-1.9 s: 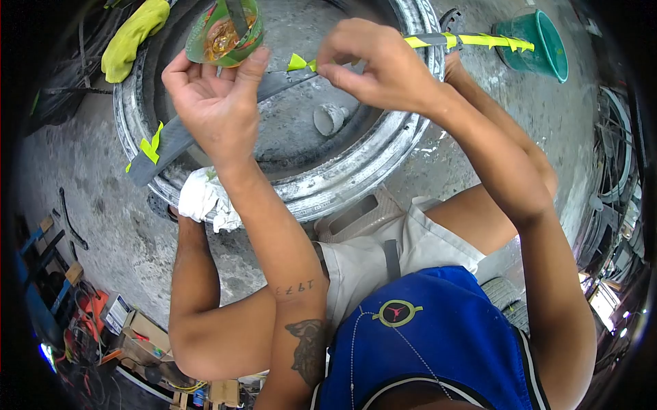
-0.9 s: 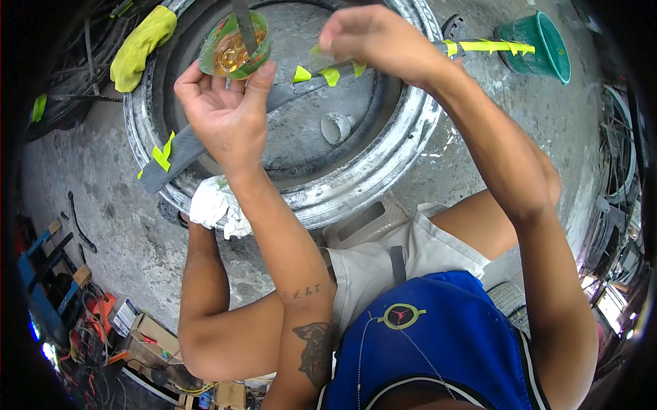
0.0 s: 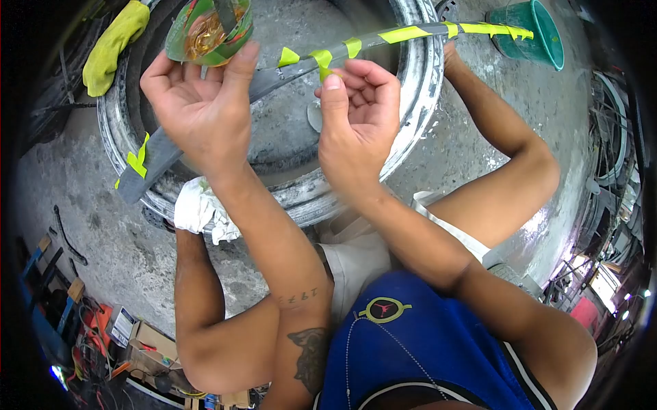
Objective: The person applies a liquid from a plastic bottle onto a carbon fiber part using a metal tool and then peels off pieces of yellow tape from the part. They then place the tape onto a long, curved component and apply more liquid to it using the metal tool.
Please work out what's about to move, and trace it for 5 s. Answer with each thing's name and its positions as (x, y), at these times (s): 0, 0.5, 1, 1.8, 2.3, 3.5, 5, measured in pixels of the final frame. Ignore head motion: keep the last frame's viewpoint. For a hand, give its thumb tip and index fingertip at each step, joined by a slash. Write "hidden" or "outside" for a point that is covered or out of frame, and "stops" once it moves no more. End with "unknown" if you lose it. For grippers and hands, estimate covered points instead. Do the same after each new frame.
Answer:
green cut plastic bottle cup: (209, 31) (209, 36) (208, 32) (210, 31) (229, 29) (228, 36) (232, 35)
flat metal blade tool with taped handle: (225, 14) (228, 19) (224, 15) (224, 14) (243, 5) (350, 31) (335, 32)
small piece of yellow tape: (324, 74) (317, 68) (310, 76) (307, 78) stops
right hand: (330, 79)/(347, 62) (321, 78)/(342, 62) (299, 91)/(332, 62) (320, 75)/(320, 46) outside (382, 10)/(372, 1) outside

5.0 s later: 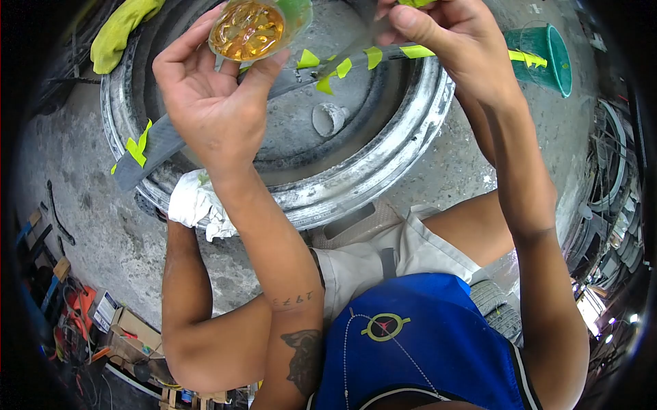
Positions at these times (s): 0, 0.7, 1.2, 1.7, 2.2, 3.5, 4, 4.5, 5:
green cut plastic bottle cup: (257, 28) (257, 27) (257, 27) (262, 22) (229, 31) stops
flat metal blade tool with taped handle: (364, 41) (363, 27) (342, 29) (270, 11) (186, 8) (193, 8) stops
small piece of yellow tape: (324, 85) (324, 85) (324, 85) (324, 85) (324, 85) (317, 76) (314, 71) stops
right hand: (396, 12)/outside outside outside unknown

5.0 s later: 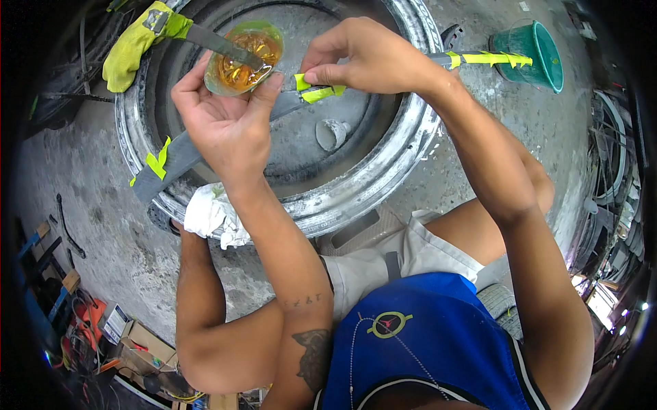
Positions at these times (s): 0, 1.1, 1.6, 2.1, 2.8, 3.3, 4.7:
green cut plastic bottle cup: (244, 58) (239, 56) (240, 50) (237, 62) (236, 60) (264, 56) (231, 51)
flat metal blade tool with taped handle: (208, 39) (204, 38) (203, 29) (198, 44) (196, 39) (231, 15) (494, 64)
long curved gray part with yellow tape: (287, 100) (435, 64) (386, 61) (392, 65) (377, 64) stops
left hand: (281, 72)/(212, 56) (275, 65)/(225, 49) (275, 56)/(224, 41) (271, 69)/(224, 45) (272, 66)/(222, 43) (286, 71)/(232, 45) (257, 62)/(216, 48)
right hand: (313, 79)/(315, 70) (540, 72)/(541, 55) (464, 68)/(461, 59) (466, 48)/(464, 48) (463, 34)/(454, 33) outside (515, 69)/(518, 60)

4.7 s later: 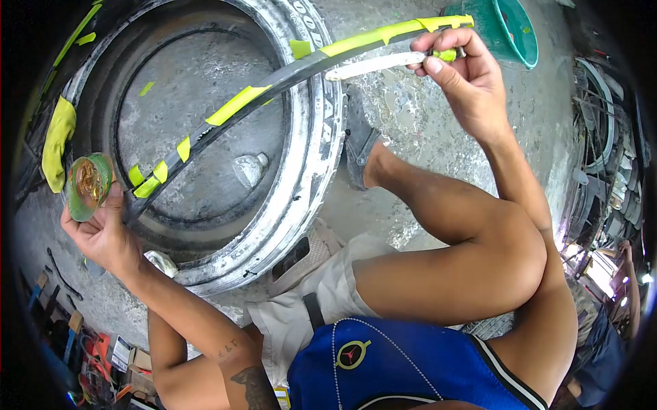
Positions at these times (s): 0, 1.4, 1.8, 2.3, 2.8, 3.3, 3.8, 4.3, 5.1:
flat metal blade tool with taped handle: (392, 61) (399, 67) (370, 98) (353, 97) (351, 102) (358, 102) (373, 94) (367, 102) (372, 102)
right hand: (433, 60)/(438, 43) (439, 72)/(446, 61) (415, 104)/(403, 102) (384, 108)/(376, 108) (386, 118)/(378, 116) (391, 120)/(382, 120) (409, 118)/(401, 116) (393, 128)/(407, 101) (388, 124)/(414, 108)

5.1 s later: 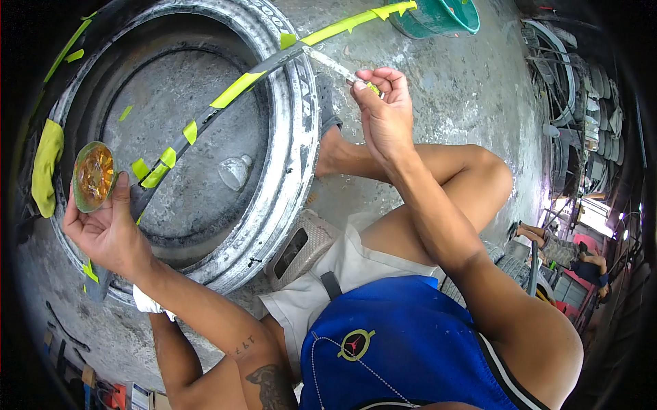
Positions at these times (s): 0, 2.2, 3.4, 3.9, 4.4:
right hand: (358, 84)/(376, 69) (364, 76)/(380, 62) (359, 77)/(373, 61) (354, 71)/(371, 58) (365, 68)/(383, 56)

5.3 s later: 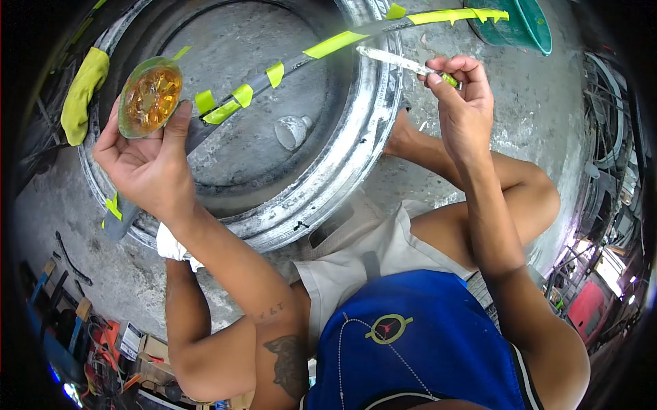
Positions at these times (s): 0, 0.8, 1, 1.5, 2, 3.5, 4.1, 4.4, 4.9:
green cut plastic bottle cup: (150, 97) (149, 107) (143, 111) (155, 121) (159, 118) (159, 115) (168, 125) (170, 129) (177, 111)
flat metal blade tool with taped handle: (404, 64) (560, 16) hidden hidden hidden hidden hidden hidden (158, 18)
left hand: (182, 100)/(123, 107) (181, 106)/(131, 104) (180, 105)/(132, 107) (193, 111)/(131, 117) (192, 108)/(133, 116) (195, 106)/(128, 111) (202, 115)/(132, 122) stops

